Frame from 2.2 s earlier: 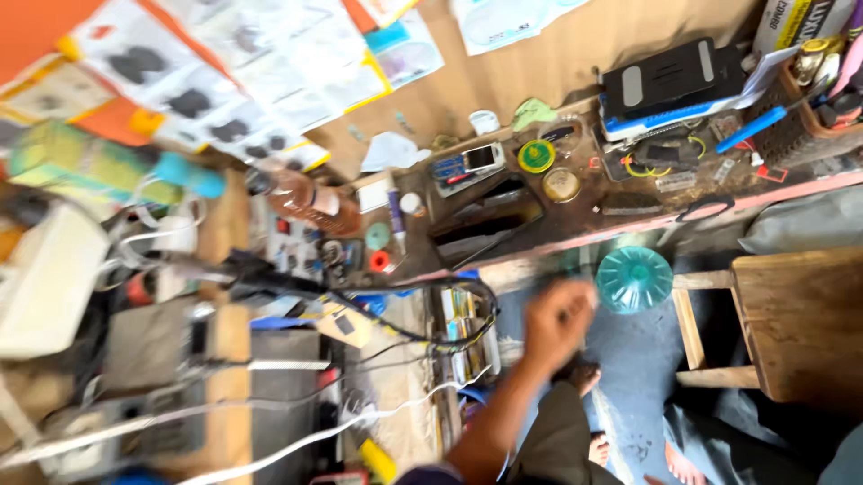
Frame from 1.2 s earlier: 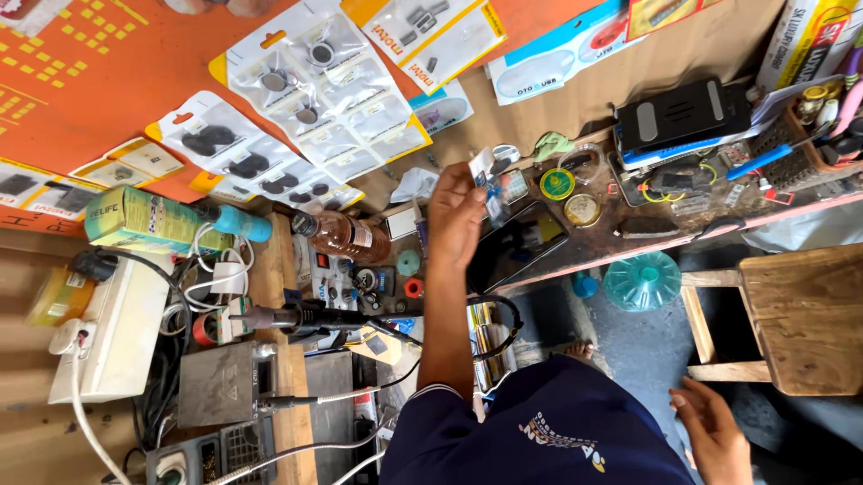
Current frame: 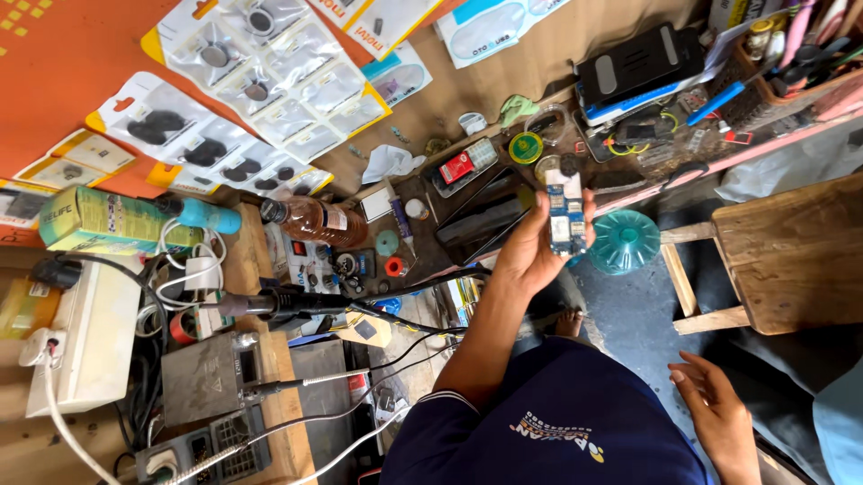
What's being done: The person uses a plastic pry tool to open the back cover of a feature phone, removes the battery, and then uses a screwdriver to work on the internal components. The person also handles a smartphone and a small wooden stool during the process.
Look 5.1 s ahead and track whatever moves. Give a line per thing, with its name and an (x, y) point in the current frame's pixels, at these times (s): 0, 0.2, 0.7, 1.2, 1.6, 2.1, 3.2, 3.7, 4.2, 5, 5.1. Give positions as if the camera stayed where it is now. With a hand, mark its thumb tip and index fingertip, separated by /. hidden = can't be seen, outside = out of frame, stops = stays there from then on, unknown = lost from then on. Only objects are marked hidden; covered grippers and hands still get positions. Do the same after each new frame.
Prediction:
phone circuit board with small screen: (565, 213) (611, 240) (699, 441) (655, 408) (638, 413) (632, 397) (619, 361) (594, 237) (701, 273) outside outside
phone housing with red battery: (464, 167) (464, 167) (464, 167) (525, 224) (533, 213) (512, 223) (510, 215) hidden hidden hidden hidden
left hand: (538, 196)/(573, 185) (584, 231)/(616, 221) (681, 442)/(691, 430) (638, 417)/(645, 410) (624, 422)/(630, 416) (619, 409)/(622, 404) (612, 383)/(614, 372) (597, 252)/(587, 229) (649, 256)/(637, 234) outside outside
right hand: (680, 379)/(684, 355) (677, 375)/(681, 351) (557, 252)/(556, 228) (527, 260)/(519, 219) (540, 258)/(535, 216) (516, 264)/(505, 226) (516, 253)/(505, 210) (620, 255)/(626, 234) (825, 448)/(820, 434) outside outside

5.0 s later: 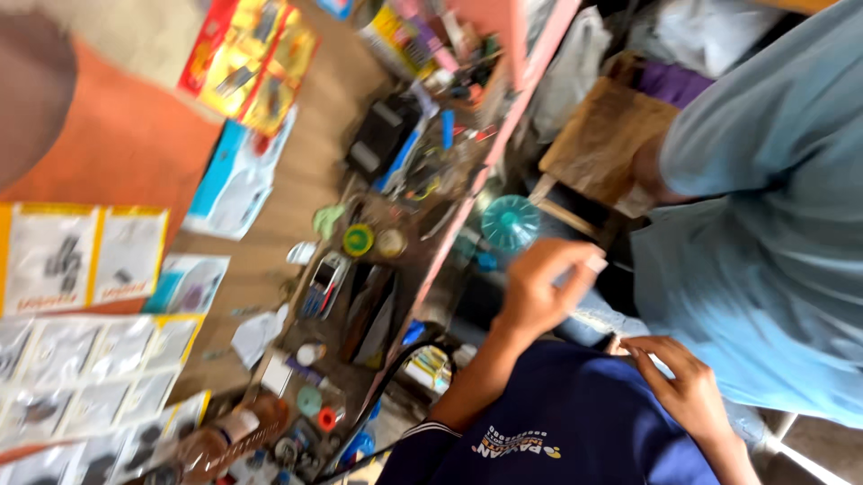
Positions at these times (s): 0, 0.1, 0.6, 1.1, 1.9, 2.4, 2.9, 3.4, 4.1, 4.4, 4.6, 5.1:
left hand: (589, 262)/(591, 256) (646, 317)/(642, 310) (682, 396)/(669, 386) (659, 447)/(622, 424) outside/(633, 466) (646, 431)/(633, 419) outside outside outside outside/(828, 462) outside/(792, 458) outside
right hand: (637, 353)/(630, 340) (642, 375)/(636, 359) (649, 408)/(647, 388) (650, 426)/(644, 415) (801, 430)/(807, 420) (843, 251)/(852, 215) outside outside outside outside outside outside

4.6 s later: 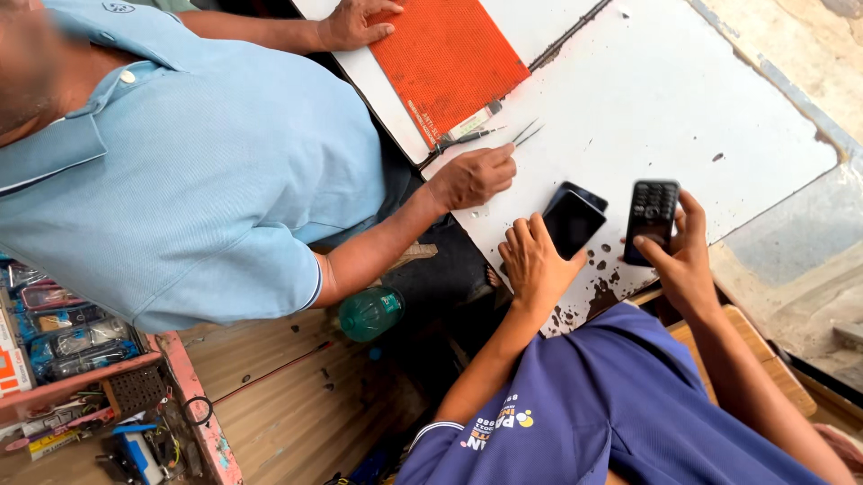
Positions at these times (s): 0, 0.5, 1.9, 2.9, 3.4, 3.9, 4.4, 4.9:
black keypad feature phone: (651, 222) (656, 215) (575, 251) (569, 279) (544, 236) (541, 238) (543, 241) (555, 246)
stack of two dark smartphones: (564, 229) (572, 245) (548, 254) stops
left hand: (583, 252)/(539, 223) (595, 250)/(550, 201) (578, 279)/(568, 206) (573, 309)/(564, 234) (522, 213)/(539, 199) (526, 215)/(538, 204) (529, 216)/(545, 205) (541, 220)/(557, 201)
right hand: (641, 240)/(674, 193) (654, 217)/(660, 191) (575, 298)/(584, 250) (567, 328)/(575, 275) (588, 265)/(564, 240) (582, 267)/(556, 241) (591, 264)/(559, 241) (592, 281)/(561, 244)

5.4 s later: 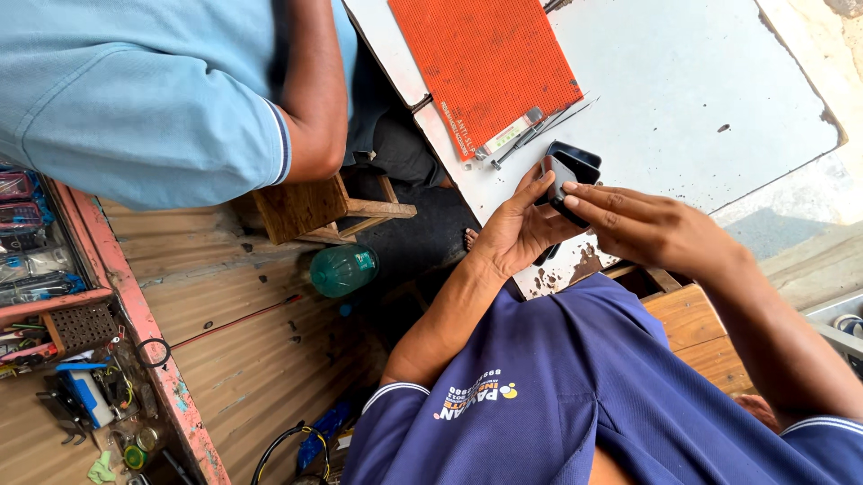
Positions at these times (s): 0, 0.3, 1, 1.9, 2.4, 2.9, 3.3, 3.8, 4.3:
black keypad feature phone: (565, 191) (565, 193) (513, 185) (445, 183) (523, 205) (564, 208) (540, 234) (519, 261) (523, 269)
flat pry tool with white label: (510, 133) (510, 133) (510, 133) (536, 130) (570, 208) (583, 196) (595, 224) (610, 260) (611, 267)
left hand: (546, 176)/(558, 155) (546, 175)/(560, 157) (520, 193)/(474, 151) (413, 182)/(454, 157) (542, 219)/(528, 202) (574, 242)/(544, 173) (556, 249)/(531, 189) (528, 268)/(506, 214) (536, 279)/(516, 222)
right hand: (597, 235)/(570, 197) (603, 229)/(572, 195) (609, 186)/(592, 168) (540, 139)/(551, 99) (579, 188)/(553, 185) (566, 204)/(573, 183) (559, 219)/(549, 211) (613, 270)/(590, 265) (585, 299)/(569, 288)

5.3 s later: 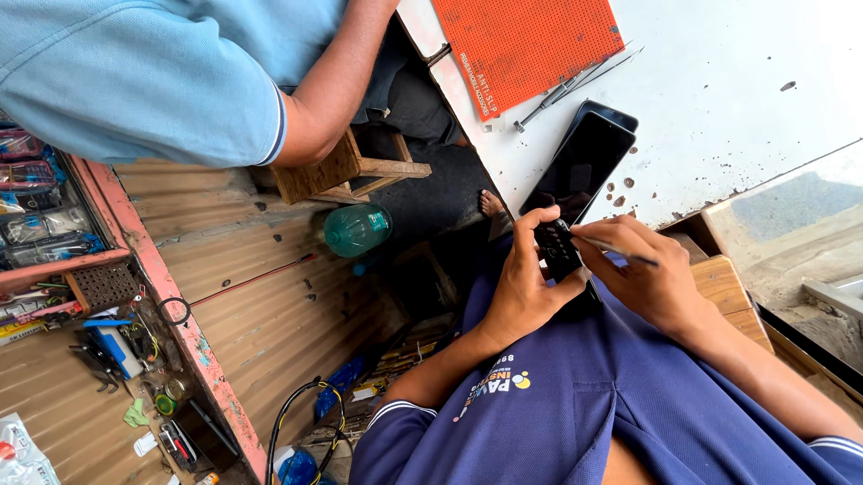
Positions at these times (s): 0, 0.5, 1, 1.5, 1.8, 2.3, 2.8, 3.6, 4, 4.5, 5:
flat pry tool with white label: (615, 249) (646, 232) (638, 233) (639, 240) (637, 252) (644, 256) (643, 271) (653, 269) (635, 289) (643, 288) (626, 301)
left hand: (586, 273)/(553, 210) (592, 278)/(558, 214) (595, 279)/(563, 216) (596, 281)/(564, 219) (596, 281)/(566, 220) (588, 278)/(563, 219) (585, 277)/(562, 224) (585, 260)/(554, 216) (583, 261)/(554, 218) (570, 256)/(536, 216) (557, 255)/(528, 221)
right hand: (582, 246)/(578, 226) (593, 249)/(592, 232) (592, 249)/(591, 232) (595, 254)/(595, 238) (596, 261)/(597, 244) (600, 267)/(600, 250) (603, 276)/(602, 258) (605, 287)/(605, 274) (606, 299)/(596, 277) (607, 304)/(603, 286) (606, 313)/(595, 293)

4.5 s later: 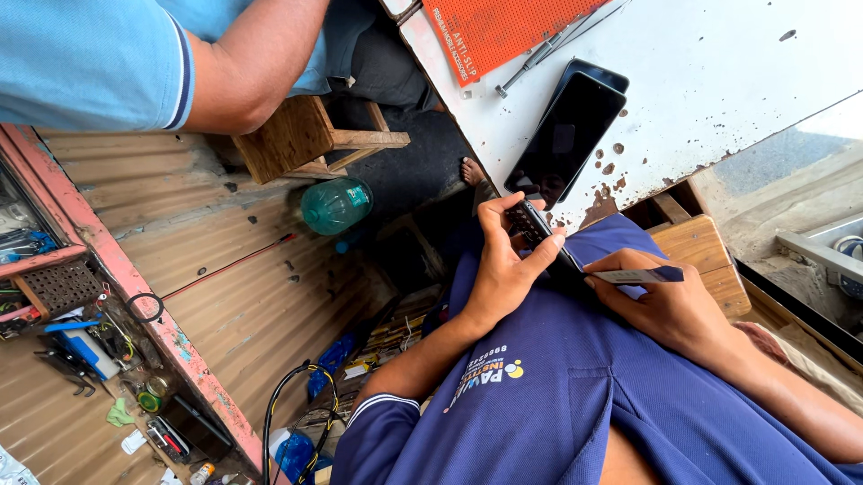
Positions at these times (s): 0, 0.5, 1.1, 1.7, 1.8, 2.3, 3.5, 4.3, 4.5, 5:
black keypad feature phone: (550, 245) (541, 247) (543, 219) (549, 186) (554, 182) (557, 191) (574, 195) (574, 214) (573, 232) (574, 239)
flat pry tool with white label: (635, 276) (618, 293) (634, 282) (680, 112) stops
left hand: (556, 240)/(520, 198) (543, 238)/(511, 203) (550, 219)/(505, 172) (574, 210)/(520, 142) (580, 213)/(528, 143) (586, 212)/(541, 147) (599, 224)/(573, 156) (596, 246)/(567, 178) (597, 259)/(565, 194) (596, 264)/(569, 199)
right hand: (595, 289)/(591, 270) (595, 299)/(584, 278) (599, 279)/(592, 257) (645, 165)/(655, 126) (619, 192)/(611, 157) (593, 201)/(577, 175) (613, 207)/(597, 175) (608, 216)/(592, 194) (603, 230)/(589, 208) (605, 240)/(597, 217)

